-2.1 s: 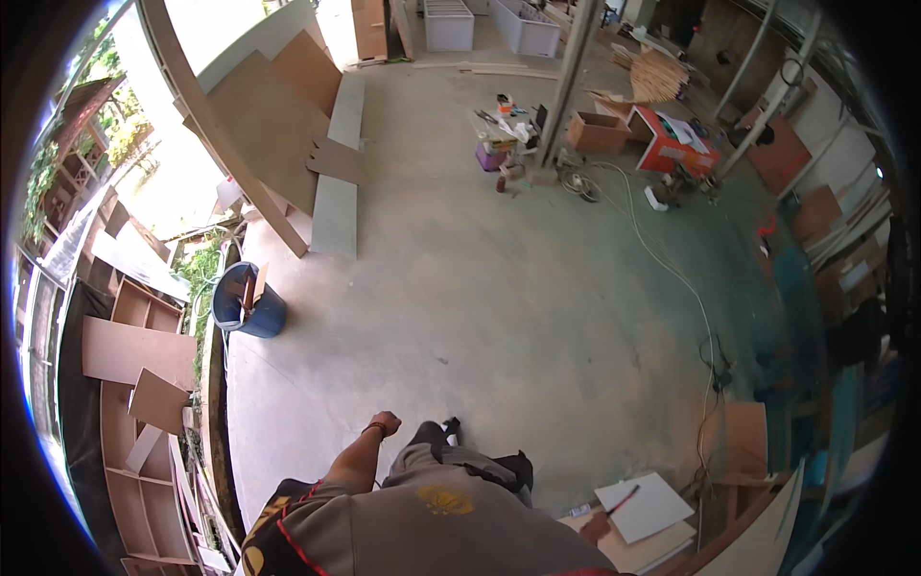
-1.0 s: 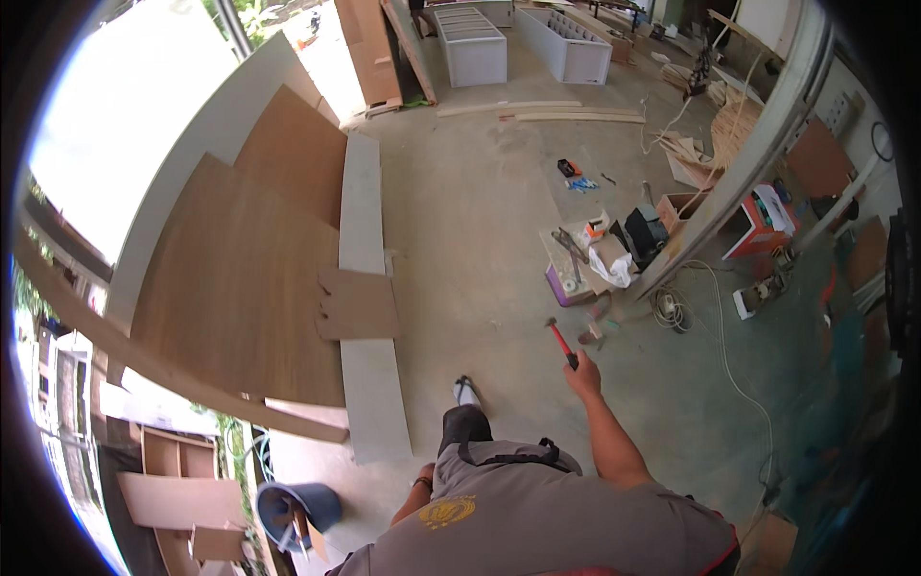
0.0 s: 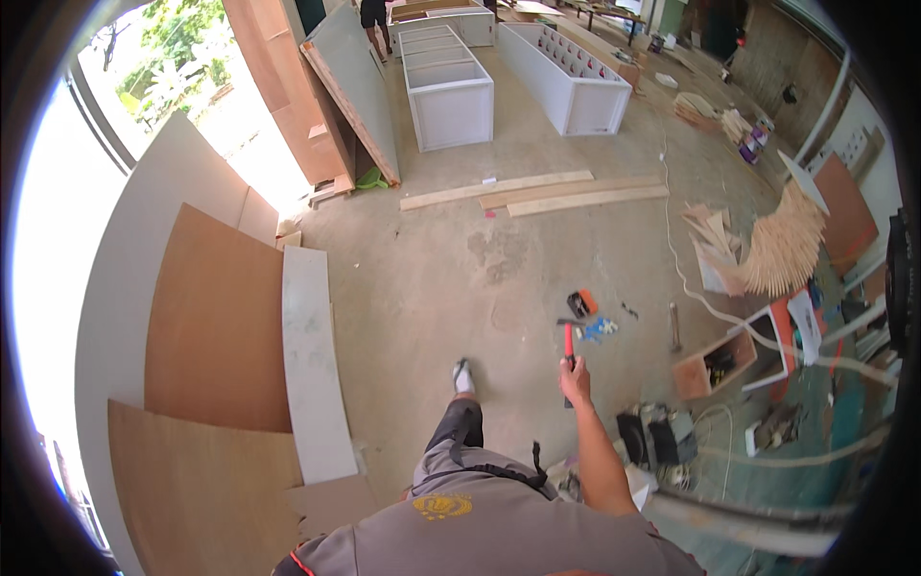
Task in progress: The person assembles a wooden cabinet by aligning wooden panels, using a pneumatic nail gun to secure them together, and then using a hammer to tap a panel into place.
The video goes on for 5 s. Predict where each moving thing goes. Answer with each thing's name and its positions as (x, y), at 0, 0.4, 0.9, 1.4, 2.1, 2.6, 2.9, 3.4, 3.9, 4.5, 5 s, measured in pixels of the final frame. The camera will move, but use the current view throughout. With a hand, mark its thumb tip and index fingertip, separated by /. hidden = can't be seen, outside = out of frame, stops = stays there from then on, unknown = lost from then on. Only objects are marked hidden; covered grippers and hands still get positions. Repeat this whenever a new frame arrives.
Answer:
red-handled hammer: (568, 350) (583, 316) (585, 163) (578, 89) (536, 52) (516, 36) (511, 31) (505, 23) (500, 17) (518, 15) (526, 12)
left hand: (426, 483)/(425, 489) (426, 264)/(421, 272) (490, 185)/(486, 194) (501, 129)/(497, 135) (488, 72)/(485, 76) (482, 56)/(480, 61) (468, 38)/(465, 42) (468, 36)/(467, 39) (468, 27)/(466, 30) (481, 18)/(480, 20) (498, 14)/(497, 17)
right hand: (565, 368)/(573, 369) (571, 314)/(572, 322) (578, 216)/(579, 222) (579, 94)/(582, 100) (543, 84)/(547, 87) (521, 38)/(522, 40) (509, 42)/(511, 44) (503, 34)/(505, 36) (500, 17)/(501, 19) (516, 16)/(516, 17) (525, 12)/(527, 14)

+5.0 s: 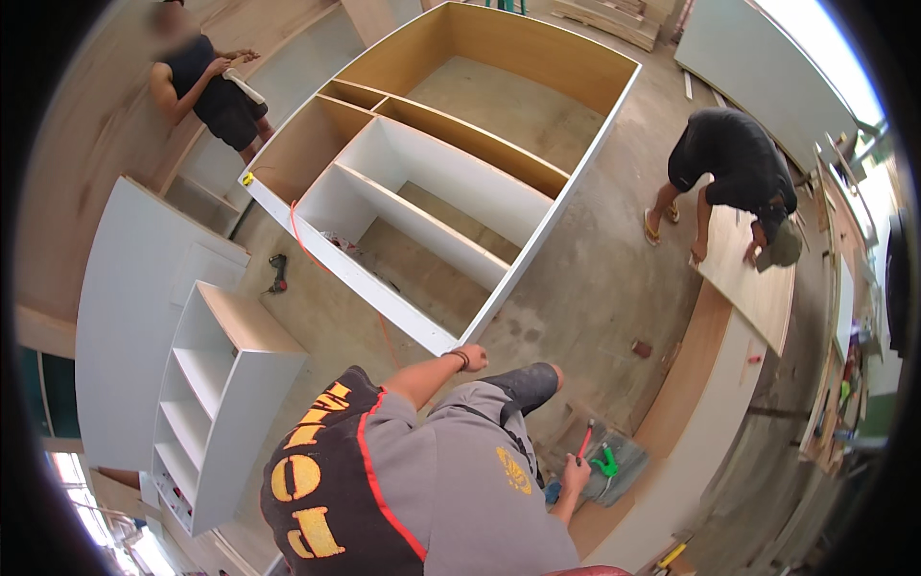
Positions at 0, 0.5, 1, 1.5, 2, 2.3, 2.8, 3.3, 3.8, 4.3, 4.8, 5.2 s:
red-handled hammer: (584, 444) (623, 323) (661, 186) (645, 104) (639, 109) (612, 91) (535, 48) (517, 39) (488, 35) (520, 25) (446, 43) (341, 56)
left hand: (481, 363)/(480, 360) (514, 317)/(510, 316) (551, 210)/(546, 214) (555, 160)/(557, 171) (556, 171)/(554, 179) (543, 173)/(550, 177) (485, 66)/(489, 69) (483, 98)/(485, 101) (458, 116)/(459, 119) (495, 108)/(499, 108) (398, 95)/(402, 101) (402, 118)/(405, 123)
right hand: (567, 454)/(569, 458) (618, 337)/(621, 342) (661, 197)/(663, 205) (658, 106)/(656, 118) (647, 99)/(644, 116) (620, 81)/(619, 97) (542, 41)/(551, 54) (520, 34)/(531, 43) (491, 31)/(491, 36) (517, 27)/(525, 31) (452, 38)/(454, 41) (349, 44)/(343, 50)

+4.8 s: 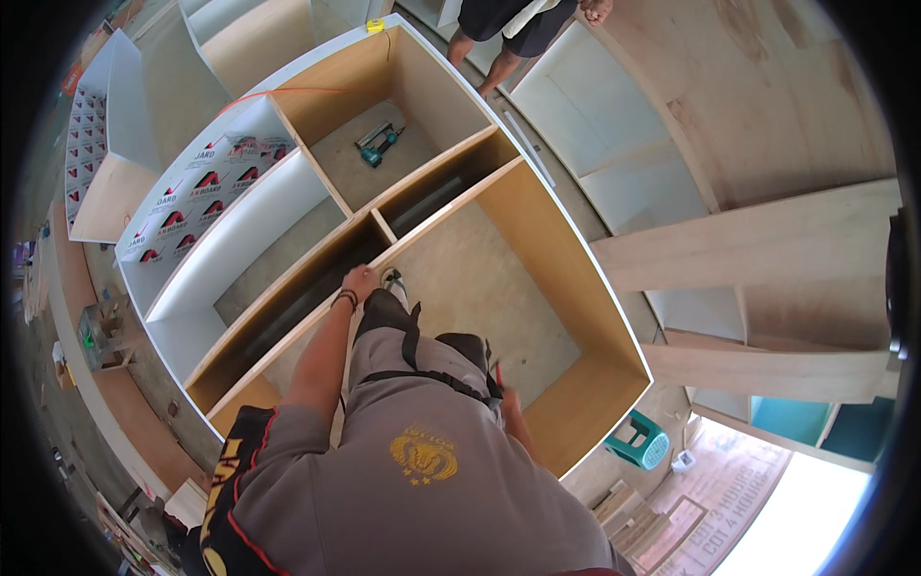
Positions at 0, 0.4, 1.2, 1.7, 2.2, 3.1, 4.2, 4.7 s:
red-handled hammer: (498, 374) (509, 188) (506, 166) (521, 142) (443, 186) (373, 226) stops
left hand: (379, 271)/(377, 274) (319, 268)/(321, 270) (463, 358)/(462, 361) (448, 312)/(444, 316) (407, 311)/(408, 314) (430, 300)/(426, 306) (450, 283)/(445, 292) (452, 284)/(447, 293)
right hand: (498, 389)/(500, 388) (529, 210)/(527, 195) (525, 163)/(524, 166) (540, 135)/(541, 137) (469, 188)/(462, 185) (389, 207)/(377, 212) (395, 215)/(384, 220) (388, 212)/(378, 215)

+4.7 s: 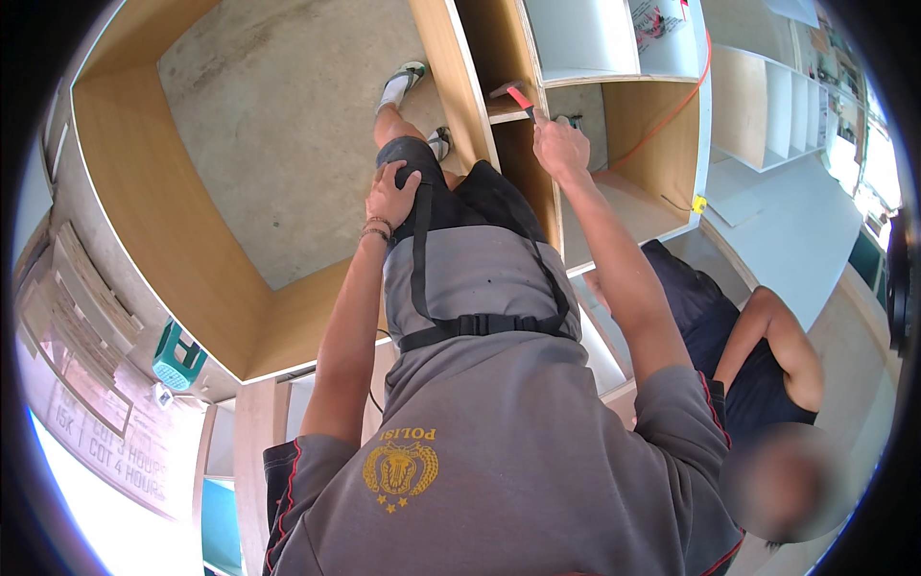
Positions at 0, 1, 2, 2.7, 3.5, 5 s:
red-handled hammer: (521, 101) (532, 102) (530, 98) (532, 97) (526, 106) (541, 105)
right hand: (540, 127)/(538, 113) (552, 132)/(550, 115) (548, 130)/(546, 113) (548, 128)/(548, 111) (545, 136)/(543, 120) (565, 130)/(561, 112)

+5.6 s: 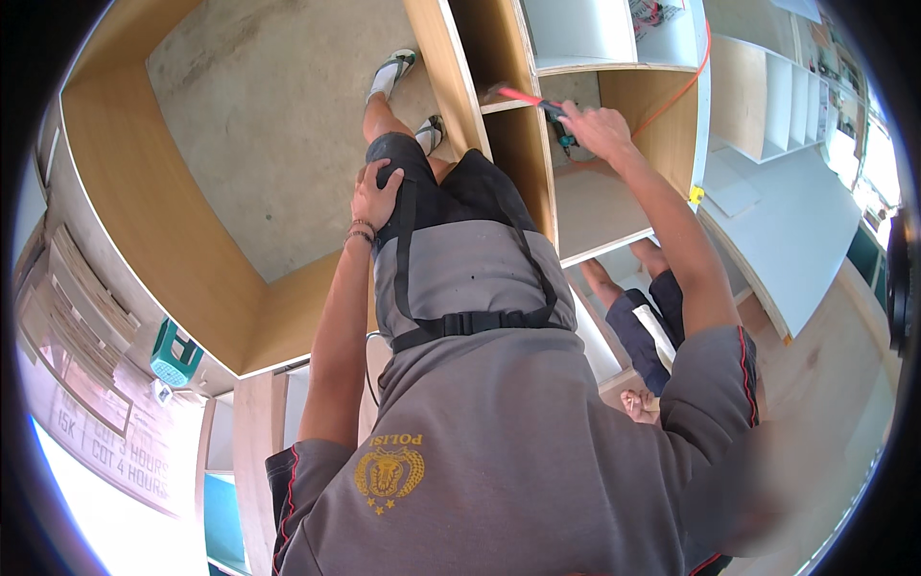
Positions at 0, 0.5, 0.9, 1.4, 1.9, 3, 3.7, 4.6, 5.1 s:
red-handled hammer: (524, 98) (540, 85) (541, 85) (539, 81) (522, 86) (536, 283) (537, 262) (540, 236) (540, 236)
small wooden divider panel: (507, 105) (507, 105) (507, 105) (507, 105) (507, 105) (507, 105) (515, 80) (517, 58) (501, 55)
left hand: (400, 171)/(388, 161) (404, 174)/(391, 163) (404, 173)/(391, 164) (401, 178)/(389, 168) (395, 178)/(384, 168) (531, 57)/(528, 61) (508, 88)/(514, 69) (506, 63)/(533, 59) (500, 58)/(522, 52)
right hand: (567, 119)/(578, 113) (571, 106)/(583, 100) (573, 105)/(585, 99) (567, 101)/(581, 99) (564, 107)/(579, 104) (510, 281)/(503, 288) (529, 251)/(543, 256) (585, 126)/(585, 122) (564, 137)/(575, 129)

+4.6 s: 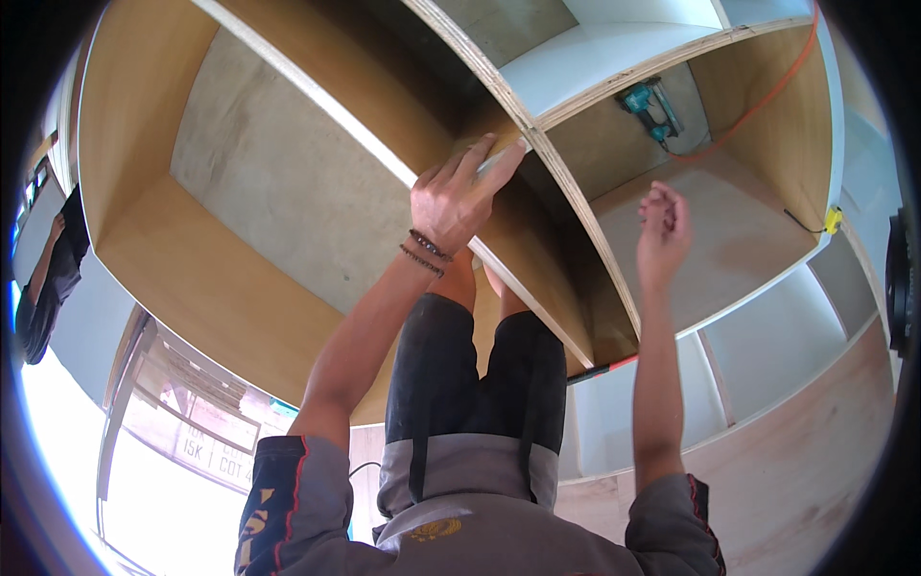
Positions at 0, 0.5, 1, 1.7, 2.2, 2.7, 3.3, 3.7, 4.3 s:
teal pneumatic nail gun: (649, 109) (649, 109) (647, 103) (671, 144) (693, 164) (686, 170) (688, 167) (693, 169) (692, 158)
small wooden divider panel: (494, 153) (467, 163) (468, 139) (469, 104) (467, 110) (466, 98) (478, 92) (491, 94) (497, 96)
left hand: (482, 168)/(518, 145) (470, 162)/(495, 140) (441, 179)/(422, 156) (456, 133)/(505, 98) (454, 130)/(501, 92) (448, 116)/(495, 85) (460, 115)/(512, 82) (472, 115)/(522, 87) (479, 120)/(525, 93)
right hand: (652, 197)/(653, 185) (646, 142)/(657, 126) (641, 124)/(650, 111) (675, 150)/(672, 141) (695, 181)/(690, 165) (687, 186)/(682, 169) (689, 186)/(684, 166) (696, 186)/(690, 172) (699, 193)/(690, 174)

